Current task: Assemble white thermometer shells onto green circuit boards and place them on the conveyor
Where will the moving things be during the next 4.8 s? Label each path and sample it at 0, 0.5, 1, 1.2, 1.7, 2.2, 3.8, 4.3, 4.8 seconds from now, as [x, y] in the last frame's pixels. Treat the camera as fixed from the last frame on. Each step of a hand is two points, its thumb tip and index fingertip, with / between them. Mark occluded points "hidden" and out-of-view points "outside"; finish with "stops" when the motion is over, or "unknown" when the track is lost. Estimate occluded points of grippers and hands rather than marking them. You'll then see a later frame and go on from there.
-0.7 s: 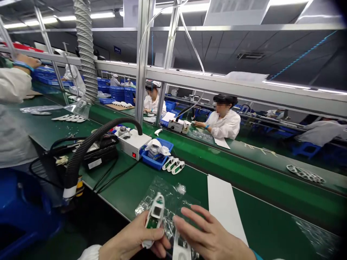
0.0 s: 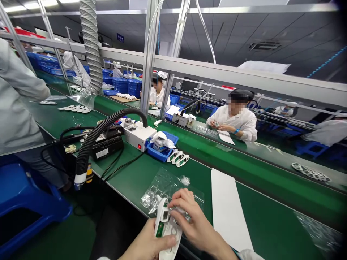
white thermometer body with green circuit board: [161, 219] [158, 221] [156, 220] [153, 217] [147, 210] [152, 212] [131, 226] [54, 216] [45, 220]
white thermometer front shell: [171, 238] [169, 250] [167, 246] [161, 249] [161, 221] [166, 222] [148, 229] [103, 214] [70, 212]
left hand: [178, 238]/[172, 232] [170, 227]/[165, 230] [172, 225]/[167, 235] [169, 222]/[163, 229] [164, 215]/[158, 227] [167, 219]/[162, 225] [149, 229]/[146, 222] [68, 199]/[81, 202] [60, 203]/[75, 212]
right hand: [174, 210]/[170, 212] [172, 225]/[168, 237] [166, 208]/[165, 214] [161, 227]/[157, 238] [187, 177]/[186, 178] [186, 206]/[186, 211] [149, 223]/[150, 222] [111, 200]/[106, 213] [80, 196]/[76, 212]

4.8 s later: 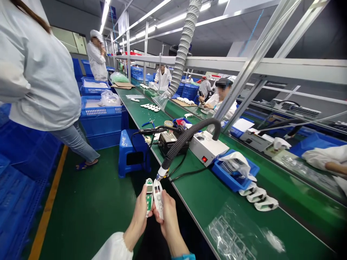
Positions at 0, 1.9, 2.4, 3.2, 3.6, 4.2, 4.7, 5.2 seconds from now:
white thermometer body with green circuit board: [149, 198] [191, 247] outside hidden hidden outside outside outside
white thermometer front shell: [158, 199] outside outside hidden hidden outside outside outside
left hand: [147, 184]/[153, 197] [194, 236]/[189, 231] [215, 256]/[203, 237] unknown
right hand: [161, 187]/[154, 197] outside/[193, 245] outside/[199, 250] unknown

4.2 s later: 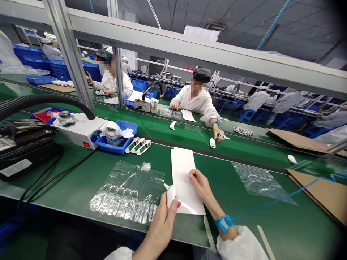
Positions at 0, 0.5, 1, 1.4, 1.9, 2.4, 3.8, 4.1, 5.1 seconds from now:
white thermometer body with green circuit board: [171, 198] [151, 217] [147, 221] [144, 220] [143, 221] [160, 162] [151, 119] stops
white thermometer front shell: [172, 196] [153, 217] [148, 221] [146, 219] [145, 221] [160, 160] [151, 118] stops
long white backing sheet: [187, 181] [180, 185] [180, 185] [180, 185] [180, 185] [180, 185] [185, 177] stops
left hand: [175, 199]/[178, 197] [150, 199]/[162, 218] [148, 201]/[160, 218] [150, 203]/[158, 206] [149, 205]/[155, 208] [126, 193]/[130, 182] [93, 180]/[96, 178] stops
right hand: [189, 175]/[190, 180] [160, 203]/[161, 215] [157, 200]/[158, 211] [155, 201]/[155, 212] [151, 202]/[146, 200] [169, 154]/[169, 155] [179, 202]/[185, 180] [178, 202]/[183, 188] [178, 201]/[182, 188]

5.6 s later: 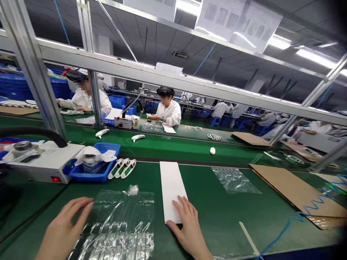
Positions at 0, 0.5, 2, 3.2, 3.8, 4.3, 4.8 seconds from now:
white thermometer body with green circuit board: [129, 169] [134, 164] [108, 224] [59, 220] outside outside outside
white thermometer front shell: [213, 150] [213, 150] [213, 150] hidden [79, 238] outside outside
right hand: [169, 220]/[172, 202] [176, 213]/[175, 202] [140, 189]/[138, 195] [178, 148]/[177, 149] [108, 220]/[111, 214] [123, 225]/[124, 234] [109, 246]/[111, 259]

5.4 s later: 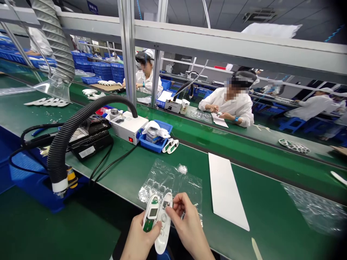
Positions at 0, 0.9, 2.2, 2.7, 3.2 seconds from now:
white thermometer body with green circuit board: [151, 214] [66, 218] [57, 222] [69, 249] [86, 244]
white thermometer front shell: [164, 223] hidden [63, 242] [78, 257] [78, 255]
left hand: [163, 220]/[161, 221] [57, 204]/[74, 203] [54, 209]/[71, 209] [65, 233]/[84, 222] [89, 230]/[96, 222]

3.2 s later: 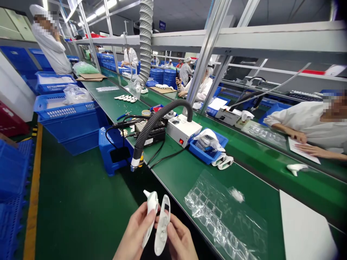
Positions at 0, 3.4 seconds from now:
white thermometer body with green circuit board: [150, 216] [233, 255]
white thermometer front shell: [162, 225] [236, 256]
left hand: [155, 206]/[155, 202] [239, 238]/outside
right hand: [170, 222]/[159, 211] [321, 235]/[317, 238]

